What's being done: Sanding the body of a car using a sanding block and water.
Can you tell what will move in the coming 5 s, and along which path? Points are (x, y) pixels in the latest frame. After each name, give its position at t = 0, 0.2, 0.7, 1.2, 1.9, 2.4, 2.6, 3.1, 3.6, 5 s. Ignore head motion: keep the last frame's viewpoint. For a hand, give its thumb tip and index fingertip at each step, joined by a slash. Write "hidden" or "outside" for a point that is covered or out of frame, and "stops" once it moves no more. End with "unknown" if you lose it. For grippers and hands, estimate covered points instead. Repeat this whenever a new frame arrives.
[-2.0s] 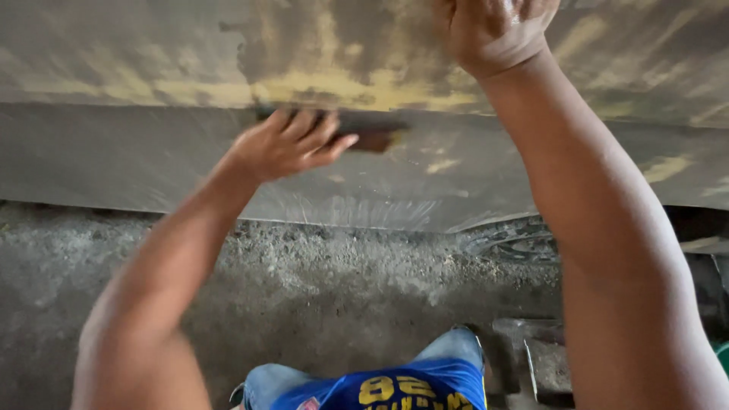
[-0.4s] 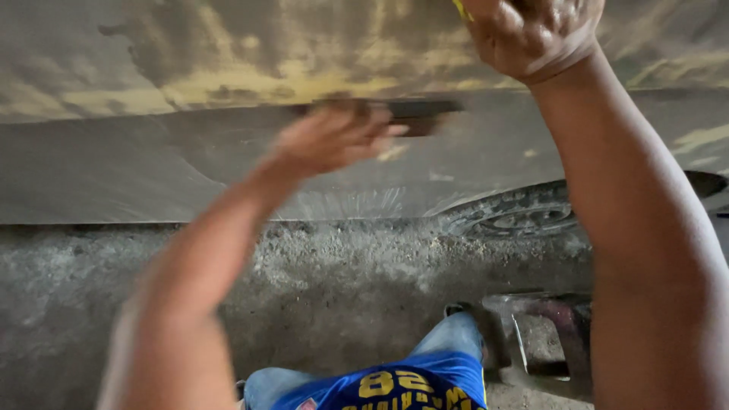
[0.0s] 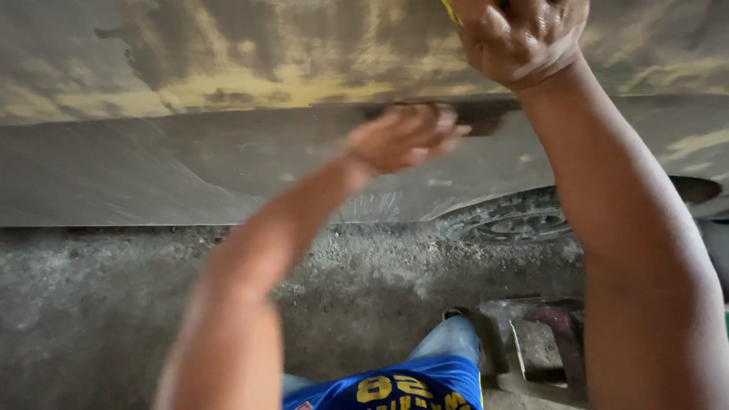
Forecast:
long brown sanding block with sandpaper: (439, 117) (411, 127) (476, 129) (369, 140) (425, 141) (337, 138) (451, 144) (368, 144) (284, 135) (353, 130)
yellow and dark gray rag bundle: (496, 2) (491, 3) (479, 5) outside (440, 48) (433, 69) (427, 73) (435, 80) (451, 70) (474, 165)
left hand: (407, 134)/(452, 135) (375, 138)/(432, 146) (469, 140)/(498, 143) (363, 161)/(398, 155) (416, 159)/(452, 155) (331, 155)/(359, 143) (443, 159)/(481, 150) (369, 154)/(402, 147) (273, 169)/(320, 137) (338, 146)/(379, 141)

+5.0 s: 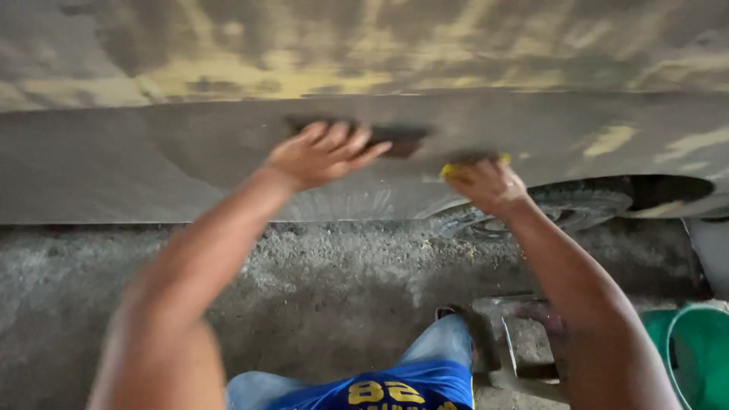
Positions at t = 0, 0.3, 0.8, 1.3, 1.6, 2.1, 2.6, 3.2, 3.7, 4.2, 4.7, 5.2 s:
long brown sanding block with sandpaper: (358, 138) (351, 182) (381, 212) (538, 313) (631, 396) (582, 374) (462, 348) (483, 358) (534, 365) (517, 379) (490, 368) (524, 351)
yellow and dark gray rag bundle: (472, 170) (461, 154) (416, 195) (582, 329) outside (606, 392) (462, 370) (533, 364) (569, 363) (567, 367) (512, 385) (570, 370)
left hand: (343, 153)/(384, 149) (346, 197)/(370, 182) (374, 225)/(377, 209) (523, 313)/(543, 311) (624, 387)/(630, 389) (590, 376)/(583, 378) (467, 354)/(465, 331) (497, 342)/(489, 353) (545, 352)/(540, 368) (533, 364)/(520, 377) (508, 354)/(494, 356) (536, 346)/(516, 353)
right hand: (475, 204)/(444, 185) (445, 155)/(452, 144) (421, 185)/(426, 178) (565, 324)/(588, 310) outside/(697, 409) (606, 386)/(608, 385) (471, 360)/(471, 368) (534, 363)/(522, 365) (562, 363)/(560, 367) (563, 364)/(569, 364) (509, 380)/(503, 382) (571, 373)/(570, 372)

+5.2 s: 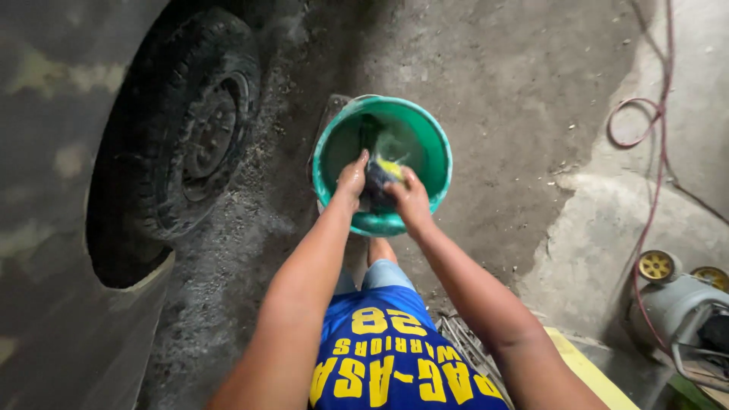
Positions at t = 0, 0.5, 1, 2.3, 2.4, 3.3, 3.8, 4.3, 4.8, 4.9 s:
long brown sanding block with sandpaper: (368, 165) (412, 150) (369, 147) outside outside outside outside outside outside outside
yellow and dark gray rag bundle: (387, 174) (431, 110) (386, 136) outside outside outside outside outside outside outside
left hand: (366, 153)/(368, 169) (411, 135)/(420, 136) (363, 148)/(370, 142) outside outside outside outside outside outside outside
right hand: (387, 184)/(392, 171) (445, 88)/(439, 98) (384, 137)/(389, 114) outside unknown

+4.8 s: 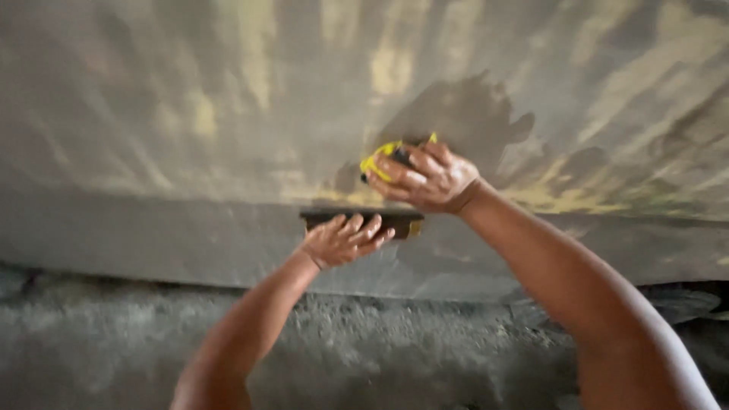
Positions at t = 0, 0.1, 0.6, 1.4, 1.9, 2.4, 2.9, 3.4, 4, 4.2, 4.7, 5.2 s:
long brown sanding block with sandpaper: (361, 224) (367, 227) (368, 220) (341, 248) (346, 264) (390, 262) (394, 232) (350, 225) (348, 231) (435, 231) (378, 223) (314, 216)
left hand: (372, 238)/(393, 230) (375, 239)/(394, 230) (379, 237)/(397, 230) (350, 263)/(372, 259) (359, 281)/(377, 271) (397, 279)/(411, 265) (399, 245)/(416, 241) (344, 244)/(379, 242) (353, 245)/(379, 247) (441, 238)/(464, 244) (391, 237)/(416, 237) (338, 234)/(356, 228)
right hand: (393, 182)/(369, 172) (392, 184)/(369, 175) (389, 174)/(370, 168) (398, 172)/(379, 169) (399, 170)/(381, 167) (396, 173)/(382, 169) (395, 177)/(378, 169) (399, 177)/(385, 171) (395, 177)/(379, 171) (393, 176)/(377, 172) (398, 173)/(383, 170) (403, 177)/(388, 170)

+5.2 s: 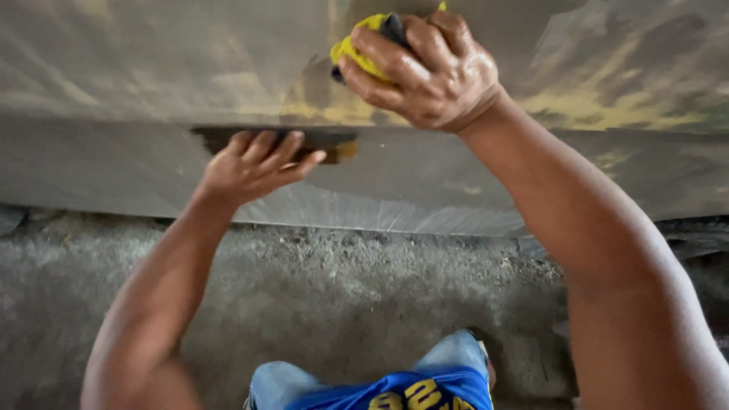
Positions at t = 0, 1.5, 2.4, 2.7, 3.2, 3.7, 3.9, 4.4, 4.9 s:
long brown sanding block with sandpaper: (277, 145) (435, 151) (321, 156) (400, 155) (304, 156) (290, 149) (374, 151) (270, 154) (313, 153)
yellow and dark gray rag bundle: (377, 47) (373, 53) (375, 60) (369, 60) (375, 60) (374, 53) (370, 56) (375, 59) (369, 60)
left hand: (312, 166)/(330, 156) (443, 173)/(467, 163) (341, 168)/(371, 167) (410, 177)/(435, 171) (328, 173)/(364, 165) (316, 166)/(343, 165) (388, 172)/(416, 169) (287, 175)/(321, 163) (338, 166)/(367, 167)

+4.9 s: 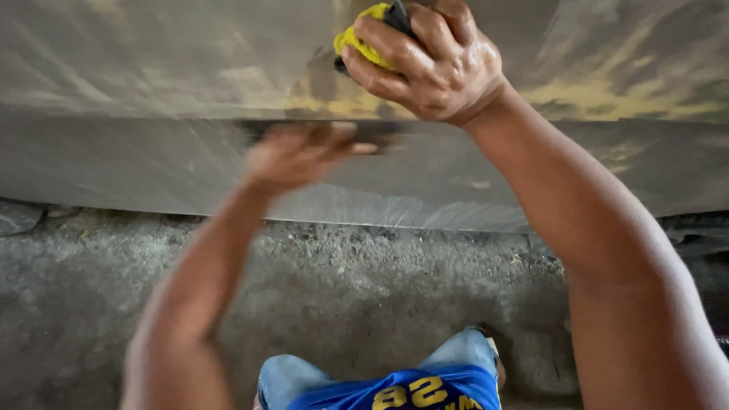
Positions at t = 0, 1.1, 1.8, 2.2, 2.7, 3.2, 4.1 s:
long brown sanding block with sandpaper: (321, 137) (381, 192) (334, 190) (411, 175) (350, 150) (312, 184) (403, 169)
yellow and dark gray rag bundle: (379, 34) (366, 34) (371, 36) (363, 42) (366, 35) (371, 40) (382, 117)
left hand: (347, 151)/(376, 152) (386, 212)/(410, 197) (354, 209)/(373, 199) (418, 191)/(445, 184) (363, 168)/(395, 169) (323, 201)/(359, 193) (419, 190)/(449, 177)
right hand: (384, 67)/(362, 53) (387, 63)/(353, 55) (389, 59)/(360, 51) (378, 65)/(346, 54) (378, 59)/(351, 48) (371, 64)/(344, 56) (375, 142)/(351, 129)

